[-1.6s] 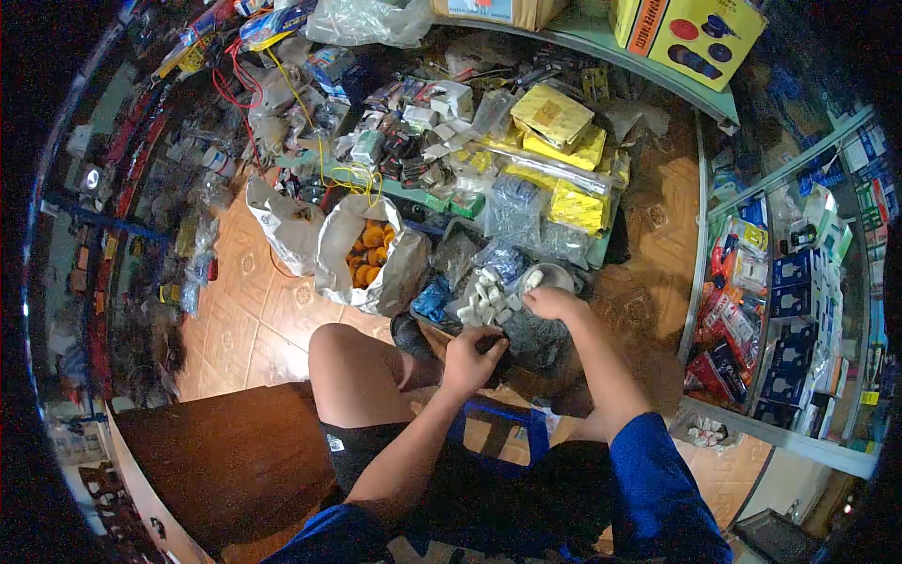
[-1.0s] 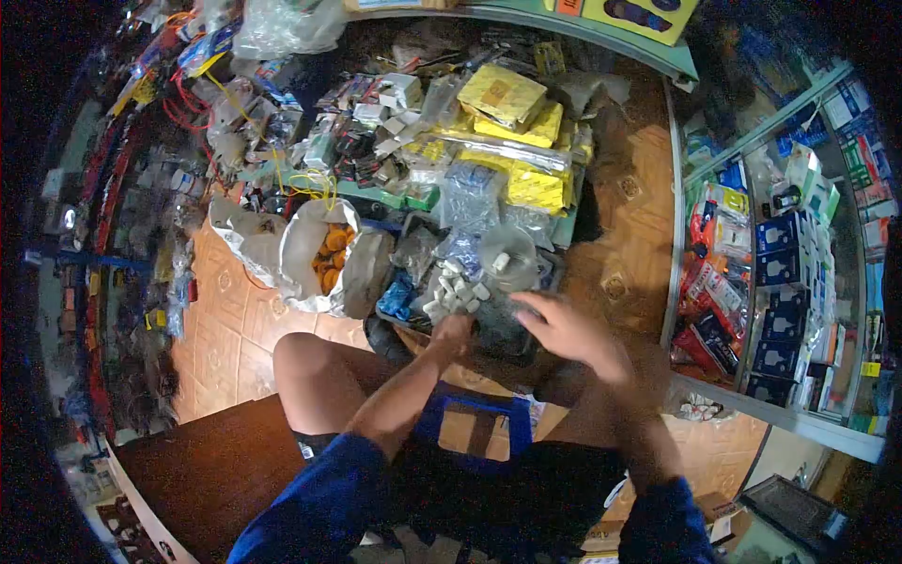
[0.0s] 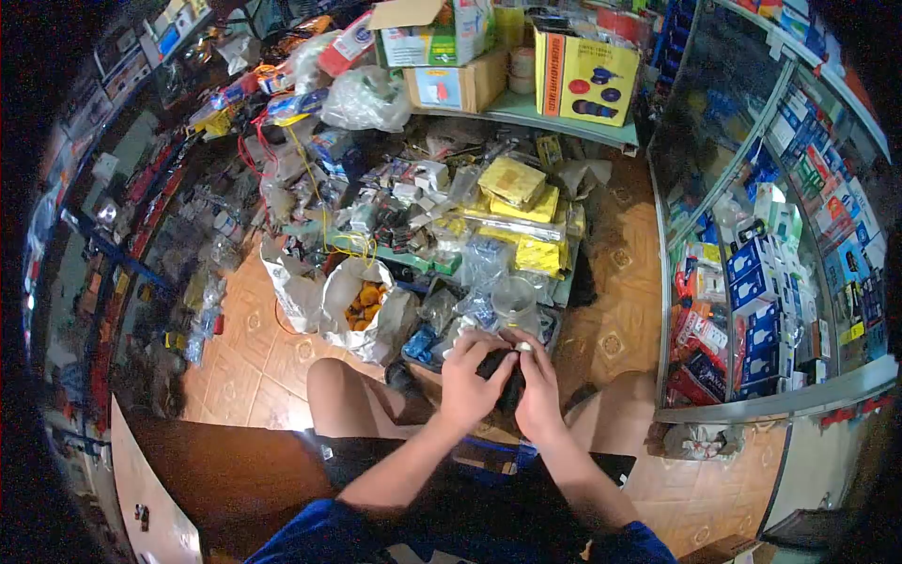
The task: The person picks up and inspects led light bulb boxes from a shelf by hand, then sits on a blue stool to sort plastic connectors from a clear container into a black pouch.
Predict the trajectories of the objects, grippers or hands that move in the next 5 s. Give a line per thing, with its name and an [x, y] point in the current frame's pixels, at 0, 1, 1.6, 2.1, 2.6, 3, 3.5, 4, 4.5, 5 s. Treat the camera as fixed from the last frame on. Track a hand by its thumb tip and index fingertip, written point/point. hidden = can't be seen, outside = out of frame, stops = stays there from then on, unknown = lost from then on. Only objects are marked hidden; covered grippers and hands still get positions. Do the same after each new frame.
black cloth pouch: [503, 375] [500, 411] [486, 420] [500, 395] [500, 390] [486, 372] [469, 357] [473, 367] [486, 364] [507, 359]
white plastic connector: [524, 347] [515, 372] hidden hidden hidden [505, 338] [509, 305] hidden hidden hidden
left hand: [510, 358]/[505, 345] [505, 391]/[493, 387] [492, 389]/[474, 384] [514, 401]/[498, 397] [507, 402]/[497, 365] [478, 356]/[467, 349] [466, 342]/[455, 344] [475, 364]/[466, 359] [478, 369]/[474, 367] [502, 342]/[507, 323]
right hand: [526, 349]/[512, 334] [550, 383]/[523, 363] [518, 402]/[490, 385] [525, 376]/[490, 360] [520, 371]/[511, 348] [510, 343]/[516, 329] [514, 309]/[515, 305] [514, 318]/[513, 318] [533, 317]/[530, 314] [525, 316]/[509, 307]

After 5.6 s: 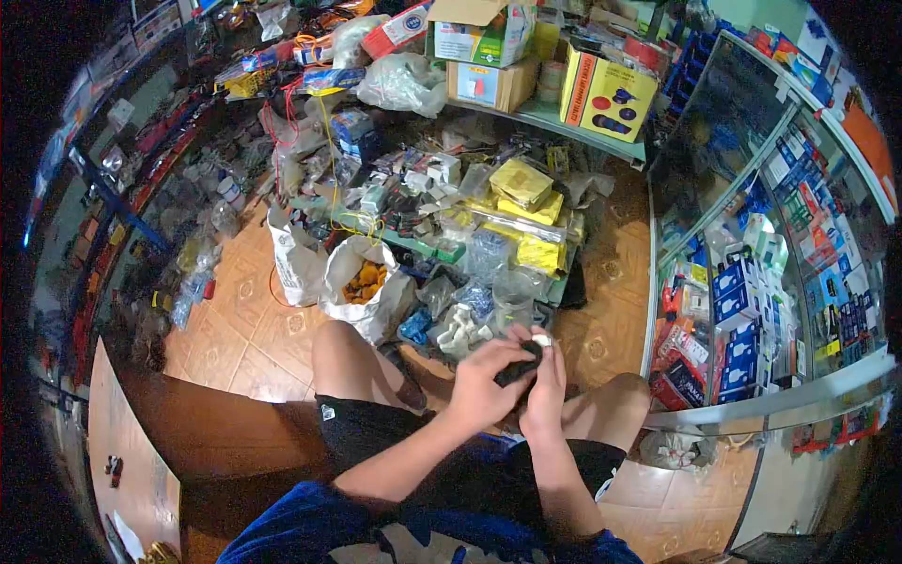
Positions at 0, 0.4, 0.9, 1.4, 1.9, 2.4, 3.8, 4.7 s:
black cloth pouch: [520, 365] [491, 375] [508, 376] [486, 356] [465, 339] [462, 344] hidden hidden
white plastic connector: [541, 340] [516, 349] [524, 336] [511, 347] [486, 343] [517, 289] hidden hidden
left hand: [528, 370]/[524, 358] [502, 360]/[494, 349] [521, 376]/[520, 361] [497, 348]/[489, 336] [468, 324]/[462, 314] [456, 324]/[448, 322] [458, 352]/[458, 345] [462, 361]/[461, 352]
right hand: [545, 347]/[530, 326] [531, 349]/[513, 333] [536, 336]/[515, 321] [514, 354]/[505, 342] [493, 339]/[485, 335] [514, 293]/[514, 282] [517, 311]/[515, 305] [526, 314]/[523, 311]

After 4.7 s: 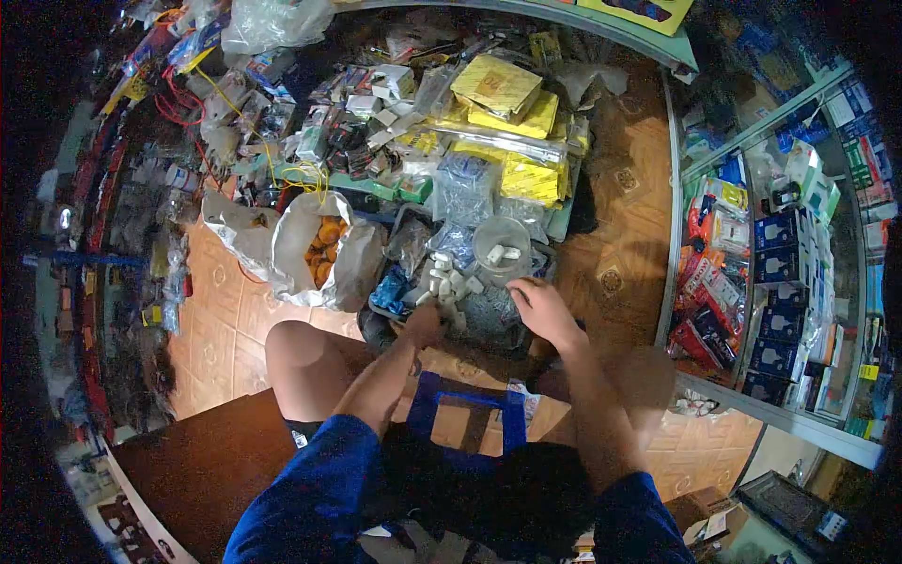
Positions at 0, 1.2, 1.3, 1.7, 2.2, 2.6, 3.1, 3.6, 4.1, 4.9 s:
black cloth pouch: hidden [480, 462] [449, 436] [458, 432] [455, 428] [411, 385] [400, 338] hidden hidden [460, 436]
clear plastic container: [502, 248] [502, 248] [502, 248] [502, 248] [502, 248] [502, 248] [502, 248] [508, 267] [507, 267] [505, 256]
white plastic connector: hidden [500, 405] [486, 418] [477, 411] [467, 403] [461, 398] [510, 245] hidden hidden hidden
left hand: [448, 328]/[447, 314] [484, 457]/[480, 444] [457, 430]/[449, 417] [470, 435]/[466, 419] [464, 422]/[460, 417] [420, 375]/[411, 367] [402, 321]/[396, 313] [439, 308]/[437, 297] [439, 298]/[439, 292] [477, 429]/[472, 411]
right hand: [514, 294]/[510, 287] [512, 405]/[478, 388] [503, 418]/[477, 395] [483, 415]/[467, 380] [489, 398]/[462, 386] [463, 393]/[451, 375] [509, 248]/[503, 232] [500, 295]/[498, 292] [504, 302]/[497, 292] [503, 423]/[482, 388]

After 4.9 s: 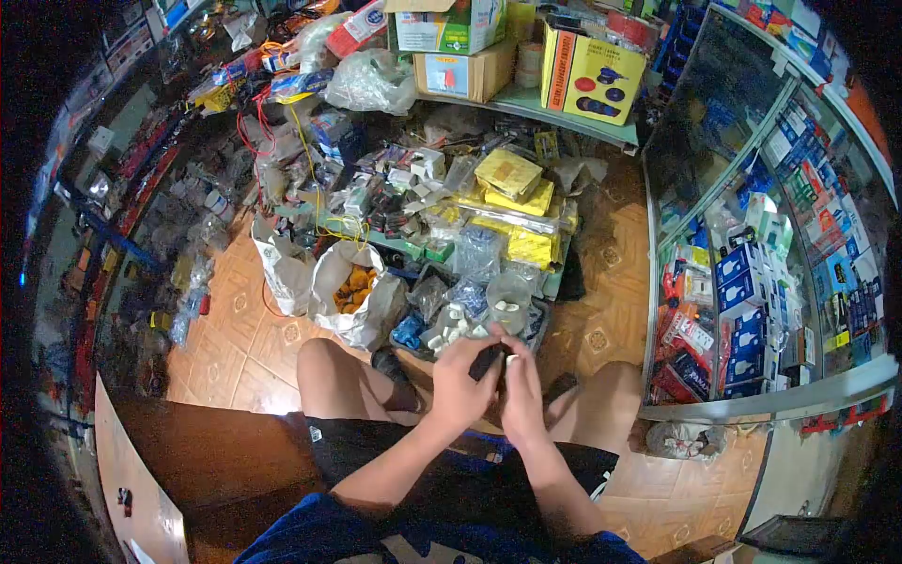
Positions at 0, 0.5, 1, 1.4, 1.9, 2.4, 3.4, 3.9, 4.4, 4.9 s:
black cloth pouch: [486, 364] [481, 380] [468, 372] [502, 393] [482, 374] [489, 373] [463, 367] [455, 363] hidden hidden
white plastic connector: [510, 361] [511, 378] [501, 379] [528, 362] [519, 374] [516, 387] [496, 313] hidden hidden hidden
left hand: [499, 359]/[497, 339] [498, 370]/[489, 358] [483, 361]/[476, 351] [514, 390]/[514, 372] [497, 370]/[489, 356] [509, 371]/[494, 362] [470, 346]/[464, 350] [464, 361]/[455, 359] [438, 354]/[437, 353] [448, 348]/[445, 348]
right hand: [517, 354]/[502, 335] [524, 370]/[509, 344] [518, 370]/[496, 345] [543, 361]/[516, 340] [535, 376]/[500, 357] [515, 383]/[505, 358] [493, 322]/[494, 310] [503, 308]/[501, 306] [502, 308]/[500, 300] [516, 319]/[515, 309]

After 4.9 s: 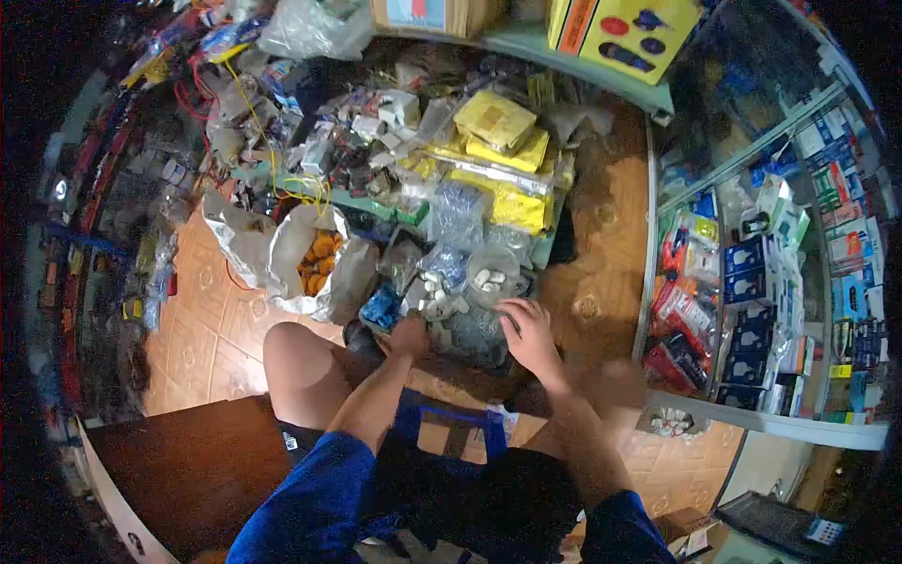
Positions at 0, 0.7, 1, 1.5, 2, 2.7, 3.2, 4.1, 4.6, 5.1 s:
black cloth pouch: hidden [482, 436] [476, 441] [457, 415] [468, 420] [469, 412] [467, 405] [412, 349] [442, 359] [491, 372]
white plastic connector: hidden [498, 401] [500, 415] [496, 403] [492, 392] [488, 387] [491, 403] [480, 278] hidden hidden
left hand: [425, 327]/[421, 326] [499, 431]/[494, 419] [495, 436]/[486, 427] [476, 407]/[469, 397] [486, 411]/[475, 405] [481, 404]/[469, 399] [478, 404]/[475, 382] [416, 334]/[406, 330] [426, 350]/[418, 338] [491, 360]/[498, 352]
right hand: [503, 317]/[502, 304] [508, 398]/[489, 376] [516, 407]/[488, 387] [490, 407]/[477, 386] [506, 389]/[480, 379] [500, 387]/[480, 372] [492, 379]/[476, 359] [475, 294]/[480, 288] [479, 302]/[478, 287] [494, 313]/[487, 304]

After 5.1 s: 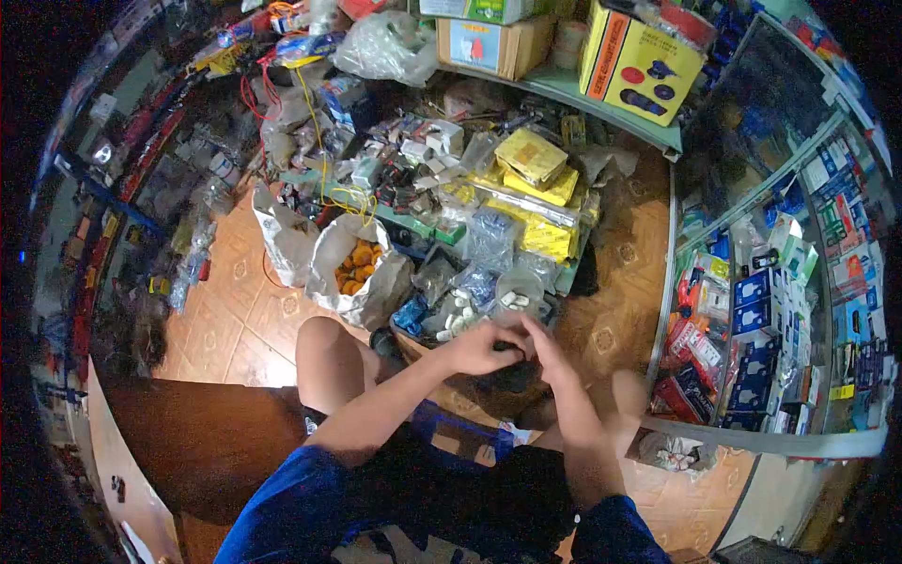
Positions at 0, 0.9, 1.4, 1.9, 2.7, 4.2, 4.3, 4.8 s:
black cloth pouch: [513, 367] [485, 401] [480, 391] [481, 389] [482, 394] hidden hidden hidden
left hand: [514, 354]/[520, 349] [494, 386]/[489, 379] [493, 381]/[484, 373] [499, 379]/[487, 373] [495, 398]/[489, 378] [462, 352]/[453, 349] [458, 351]/[447, 344] [460, 349]/[457, 351]
right hand: [519, 318]/[513, 312] [512, 383]/[503, 370] [511, 391]/[505, 371] [532, 386]/[513, 376] [506, 388]/[507, 381] [519, 314]/[517, 312] [518, 314]/[516, 310] [527, 319]/[526, 312]

